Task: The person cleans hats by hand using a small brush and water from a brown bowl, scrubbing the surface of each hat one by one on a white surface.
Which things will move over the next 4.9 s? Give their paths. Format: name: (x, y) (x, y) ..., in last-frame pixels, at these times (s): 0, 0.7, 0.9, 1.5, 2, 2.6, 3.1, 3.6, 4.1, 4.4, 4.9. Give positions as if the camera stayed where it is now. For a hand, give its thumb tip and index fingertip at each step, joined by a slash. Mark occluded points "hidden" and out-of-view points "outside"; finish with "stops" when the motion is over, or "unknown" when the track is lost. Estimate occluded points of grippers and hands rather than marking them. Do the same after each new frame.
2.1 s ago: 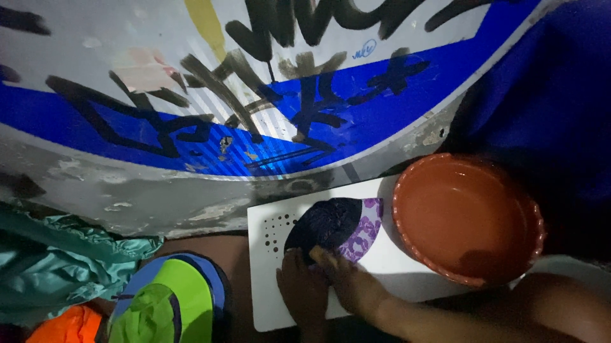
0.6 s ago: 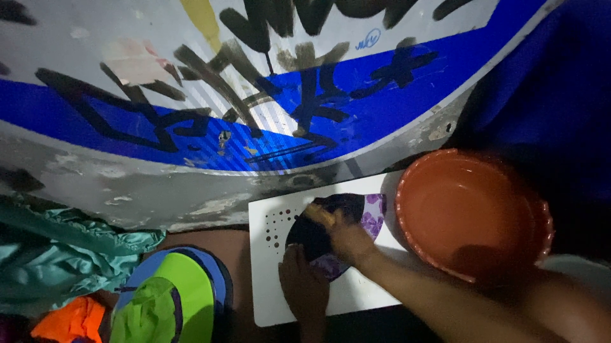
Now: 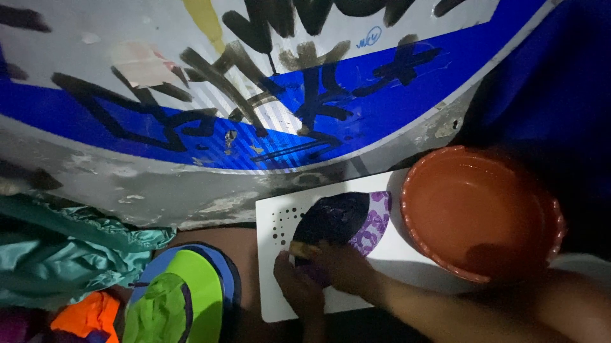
small yellow scrub brush: (305, 251) (317, 247) (342, 214) (343, 219) (323, 259) (327, 250) (344, 248) (352, 235) (370, 212) (328, 254) (315, 240)
left hand: (299, 268)/(284, 253) (309, 266)/(293, 251) (309, 265)/(297, 249) (316, 258)/(303, 244) (326, 272)/(301, 246) (326, 264)/(300, 245) (321, 258)/(308, 238) (324, 262)/(313, 242) (320, 262)/(314, 242) (318, 256)/(311, 243) (324, 263)/(312, 246)
right hand: (313, 262)/(294, 249) (341, 261)/(321, 245) (354, 235)/(344, 210) (355, 243)/(350, 213) (352, 281)/(331, 251) (350, 275)/(336, 242) (349, 290)/(349, 279) (355, 263)/(343, 227) (370, 241)/(370, 215) (345, 275)/(330, 256) (339, 259)/(322, 239)

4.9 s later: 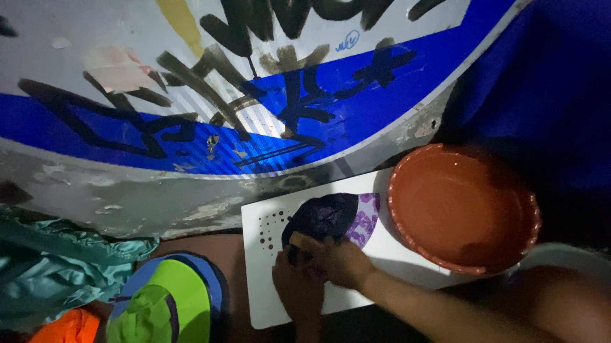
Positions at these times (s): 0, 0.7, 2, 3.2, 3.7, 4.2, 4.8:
small yellow scrub brush: (305, 243) (322, 212) (340, 202) (348, 237) (351, 233) (350, 238) (336, 260)
left hand: (314, 265)/(302, 249) (312, 269)/(299, 246) (313, 271)/(302, 247) (312, 271)/(303, 249) (309, 271)/(301, 249) (297, 271)/(297, 251) (303, 273)/(294, 253)
right hand: (329, 261)/(311, 241) (343, 227)/(335, 220) (352, 224)/(346, 198) (354, 233)/(352, 223) (352, 229)/(353, 219) (351, 235)/(351, 223) (342, 259)/(336, 247)

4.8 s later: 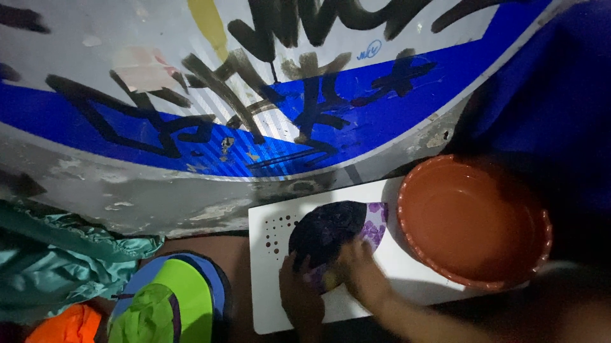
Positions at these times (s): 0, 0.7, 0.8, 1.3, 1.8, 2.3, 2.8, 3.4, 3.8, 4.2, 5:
small yellow scrub brush: (342, 267) (341, 266) (345, 253) (341, 269) (353, 237) (354, 239) (353, 236) (338, 268) (340, 260) (349, 241) (339, 262)
right hand: (348, 266)/(342, 253) (340, 273)/(337, 268) (344, 261)/(343, 260) (340, 276)/(337, 272) (358, 241)/(349, 230) (353, 243)/(349, 238) (351, 245)/(346, 241) (337, 272)/(334, 269) (339, 269)/(336, 266) (347, 254)/(340, 248) (339, 267)/(336, 264)

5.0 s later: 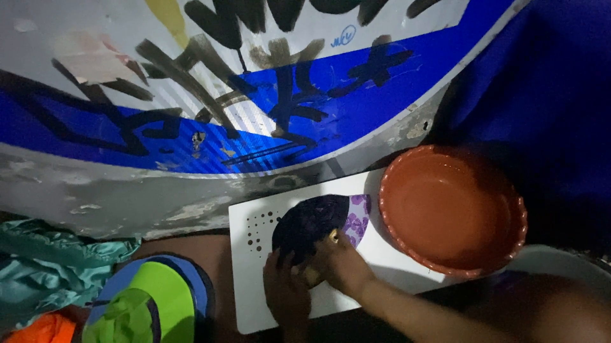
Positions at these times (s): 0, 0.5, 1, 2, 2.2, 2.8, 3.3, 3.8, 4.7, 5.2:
small yellow scrub brush: (323, 257) (326, 256) (330, 243) (336, 236) (324, 266) (333, 246) (332, 245) (323, 261) (335, 235) (336, 233)
right hand: (323, 262)/(320, 259) (326, 262)/(325, 262) (336, 248)/(327, 242) (340, 245)/(322, 239) (334, 267)/(329, 265) (341, 248)/(329, 245) (341, 247)/(330, 244) (324, 270)/(316, 266) (335, 248)/(324, 238) (337, 247)/(329, 236)

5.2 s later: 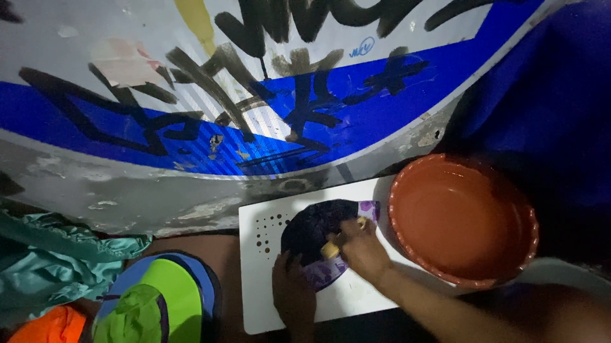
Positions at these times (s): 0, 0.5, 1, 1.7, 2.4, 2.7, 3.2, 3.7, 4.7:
small yellow scrub brush: (344, 238) (340, 240) (344, 228) (338, 244) (340, 244) (340, 250) (336, 253) (338, 248) (351, 233)
right hand: (345, 252)/(337, 241) (340, 253)/(329, 240) (347, 238)/(333, 224) (336, 254)/(326, 245) (333, 252)/(339, 247) (340, 257)/(339, 255) (340, 262)/(333, 258) (331, 253)/(338, 250) (351, 243)/(347, 236)

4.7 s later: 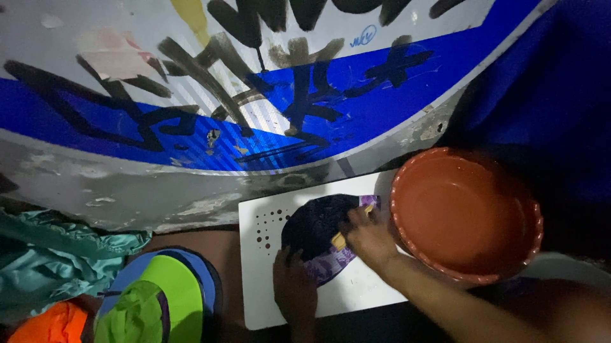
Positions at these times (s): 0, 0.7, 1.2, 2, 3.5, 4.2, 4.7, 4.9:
small yellow scrub brush: (351, 228) (354, 230) (354, 229) (351, 232) (355, 221) (334, 258) (426, 182) (439, 192)
left hand: (302, 265)/(298, 251) (300, 264)/(299, 252) (298, 264)/(298, 252) (302, 265)/(298, 250) (300, 264)/(298, 252) (315, 275)/(297, 252) (307, 271)/(298, 252) (312, 270)/(306, 252)
right hand: (351, 238)/(347, 231) (348, 239)/(350, 233) (353, 239)/(356, 237) (349, 243)/(351, 241) (352, 235)/(346, 229) (337, 263)/(336, 263) (440, 193)/(424, 185) (447, 197)/(437, 190)

